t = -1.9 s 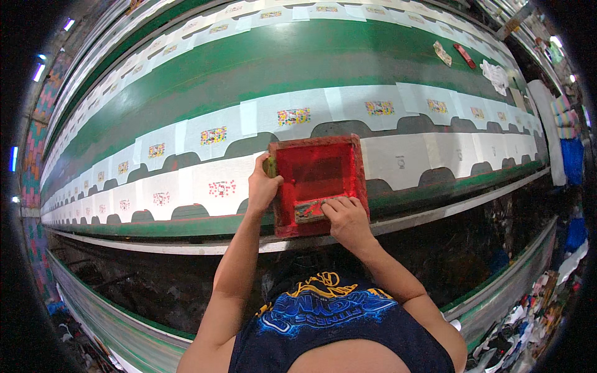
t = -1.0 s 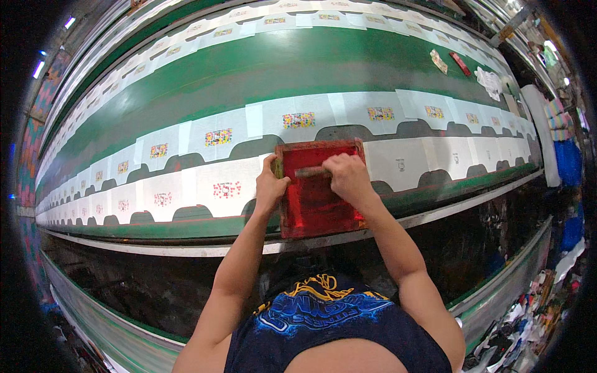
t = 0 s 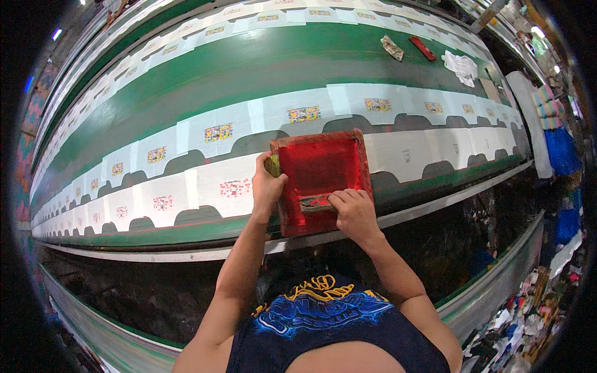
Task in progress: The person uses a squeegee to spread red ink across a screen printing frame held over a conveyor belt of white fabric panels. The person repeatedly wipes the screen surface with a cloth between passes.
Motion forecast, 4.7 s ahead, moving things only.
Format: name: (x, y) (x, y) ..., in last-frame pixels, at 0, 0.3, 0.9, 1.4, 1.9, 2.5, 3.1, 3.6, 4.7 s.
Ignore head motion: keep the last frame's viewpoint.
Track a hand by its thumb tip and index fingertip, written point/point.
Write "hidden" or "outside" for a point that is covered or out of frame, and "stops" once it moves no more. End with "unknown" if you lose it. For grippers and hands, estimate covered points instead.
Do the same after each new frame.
red wooden screen printing frame: (322, 182) (328, 182) (327, 182) (330, 182) (331, 182) (386, 170) (400, 169) stops
ink-stained squeegee: (320, 202) (332, 201) (330, 180) (332, 203) (331, 201) (387, 189) (408, 186) (410, 183) (405, 141)
left hand: (283, 175)/(268, 153) (289, 174)/(274, 152) (291, 175)/(275, 152) (294, 174)/(277, 152) (295, 174)/(280, 153) (351, 162)/(337, 139) (371, 161)/(356, 140) stops
right hand: (339, 210)/(332, 199) (350, 208)/(343, 197) (349, 180)/(342, 175) (349, 205)/(344, 199) (349, 206)/(341, 195) (404, 196)/(398, 185) (421, 192)/(417, 182) (423, 187)/(419, 180) (413, 144)/(414, 140)

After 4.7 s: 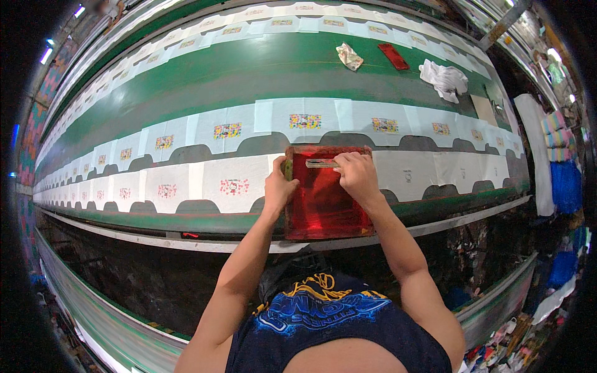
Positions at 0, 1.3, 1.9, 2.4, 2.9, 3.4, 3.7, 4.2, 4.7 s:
red wooden screen printing frame: (328, 191) (329, 192) (329, 192) (331, 192) (399, 186) stops
ink-stained squeegee: (326, 163) (332, 179) (325, 163) (329, 215) (401, 206) (407, 207) (409, 208) (405, 167) (407, 168)
left hand: (296, 179)/(283, 156) (287, 165)/(282, 155) (290, 166)/(283, 155) (295, 179)/(283, 155) (369, 175)/(357, 152) (374, 175)/(363, 153) stops
right hand: (335, 167)/(338, 163) (351, 182)/(347, 177) (336, 165)/(335, 162) (344, 223)/(340, 212) (414, 212)/(410, 203) (418, 213)/(415, 204) (418, 214)/(416, 207) (414, 172)/(413, 169) (417, 172)/(417, 170)

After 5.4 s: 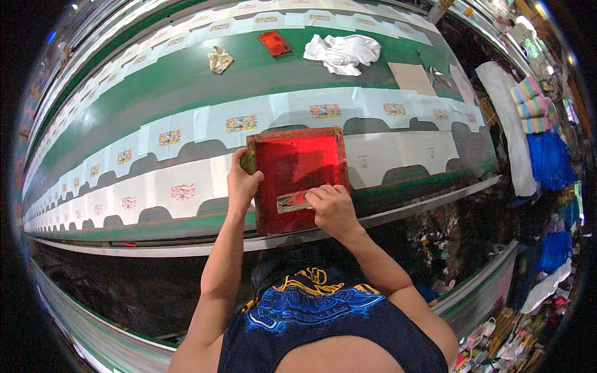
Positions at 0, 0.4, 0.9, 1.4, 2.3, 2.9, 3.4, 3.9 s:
red wooden screen printing frame: (299, 180) (360, 172) (359, 174) (358, 175) (360, 175) (389, 165) (427, 163) (423, 164)
ink-stained squeegee: (298, 200) (330, 196) (367, 191) (368, 185) (359, 157) (396, 185) (436, 179) (438, 180)
left hand: (259, 173)/(247, 149) (325, 165)/(312, 142) (325, 167)/(311, 146) (325, 167)/(311, 145) (328, 167)/(314, 144) (358, 159)/(346, 136) (406, 156)/(394, 136) (402, 157)/(391, 137)

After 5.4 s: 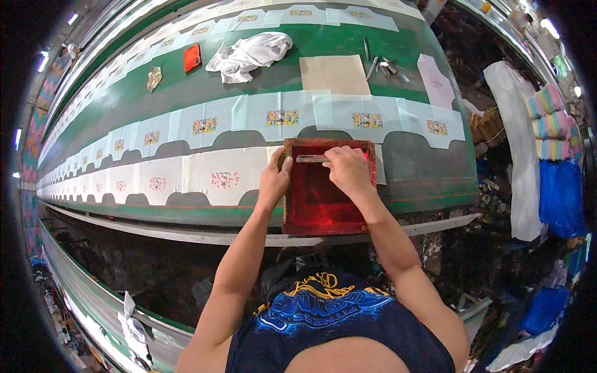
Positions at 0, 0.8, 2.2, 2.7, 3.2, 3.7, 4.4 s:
red wooden screen printing frame: (328, 186) (332, 185) (329, 184) (330, 183) (331, 185) (328, 183) (241, 215)
ink-stained squeegee: (317, 159) (334, 155) (321, 170) (327, 164) (329, 221) (333, 218) (253, 259)
left hand: (291, 162)/(283, 148) (287, 156)/(284, 145) (289, 157)/(285, 147) (289, 156)/(285, 146) (289, 156)/(284, 146) (294, 170)/(282, 144) (203, 220)/(188, 196)
right hand: (328, 164)/(330, 159) (343, 159)/(346, 157) (332, 175)/(334, 172) (335, 168)/(340, 166) (338, 232)/(335, 221) (372, 200)/(377, 198) (289, 241)/(295, 220)

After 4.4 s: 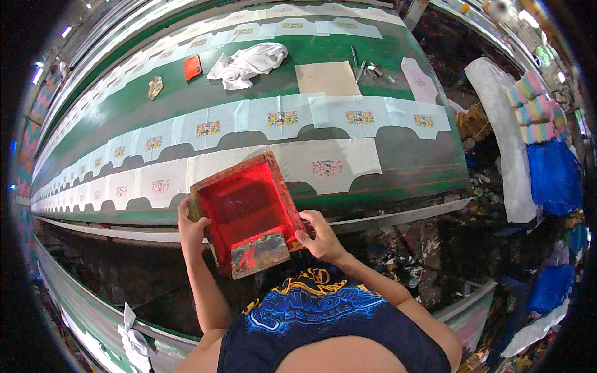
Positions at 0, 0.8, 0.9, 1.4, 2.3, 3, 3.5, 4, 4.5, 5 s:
red wooden screen printing frame: (247, 211) (346, 203) (362, 204) (446, 227) (496, 210) (498, 164) (483, 129) (475, 84) (458, 45) (461, 33)
ink-stained squeegee: (260, 255) (335, 249) (350, 250) (428, 261) (486, 234) (500, 194) (493, 155) (489, 107) (470, 64) (467, 46)
left hand: (208, 219)/(192, 196) (304, 191)/(299, 158) (323, 192)/(319, 158) (430, 207)/(434, 180) (489, 189)/(493, 170) (489, 156)/(483, 134) (477, 126)/(465, 108) (469, 81)/(455, 69) (448, 35)/(437, 28) (452, 21)/(444, 15)
right hand: (296, 233)/(300, 213) (385, 231)/(384, 223) (398, 234)/(395, 226) (460, 257)/(456, 253) (503, 237)/(499, 237) (512, 181)/(508, 180) (496, 134)/(491, 133) (488, 90)/(483, 90) (473, 56)/(468, 57) (475, 50)/(473, 50)

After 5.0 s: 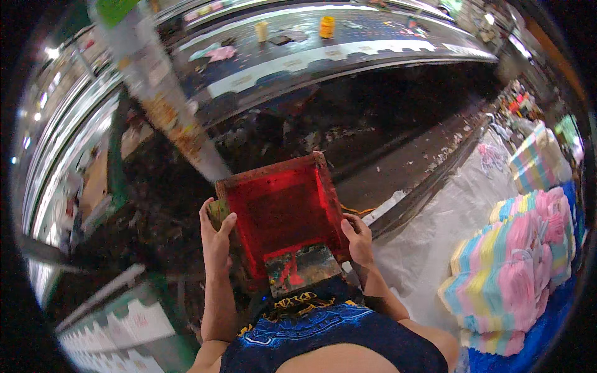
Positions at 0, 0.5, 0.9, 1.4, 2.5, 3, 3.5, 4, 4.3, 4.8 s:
red wooden screen printing frame: (283, 215) (362, 139) (386, 119) (418, 105) (459, 70) (463, 66) (446, 55) (433, 50) (437, 49) (441, 47)
ink-stained squeegee: (302, 269) (353, 176) (368, 138) (402, 113) (458, 76) (468, 75) (457, 66) (446, 59) (450, 58) (451, 54)
small white ink-stained rag: hidden hidden hidden hidden (421, 35) (421, 35) (421, 35) (421, 36) (415, 39) (445, 39)
left hand: (234, 215)/(215, 198) (337, 112)/(328, 98) (373, 92)/(370, 83) (411, 87)/(409, 79) (449, 58)/(445, 52) (453, 58)/(447, 50) (440, 51)/(431, 45) (432, 48)/(423, 44) (437, 50)/(430, 45) (438, 47)/(432, 42)
right hand: (343, 221)/(340, 215) (399, 177)/(397, 177) (410, 160)/(407, 163) (435, 136)/(433, 139) (475, 88)/(474, 91) (477, 79)/(475, 80) (460, 60)/(458, 62) (421, 41)/(419, 39) (414, 40)/(412, 39) (443, 42)/(442, 40)

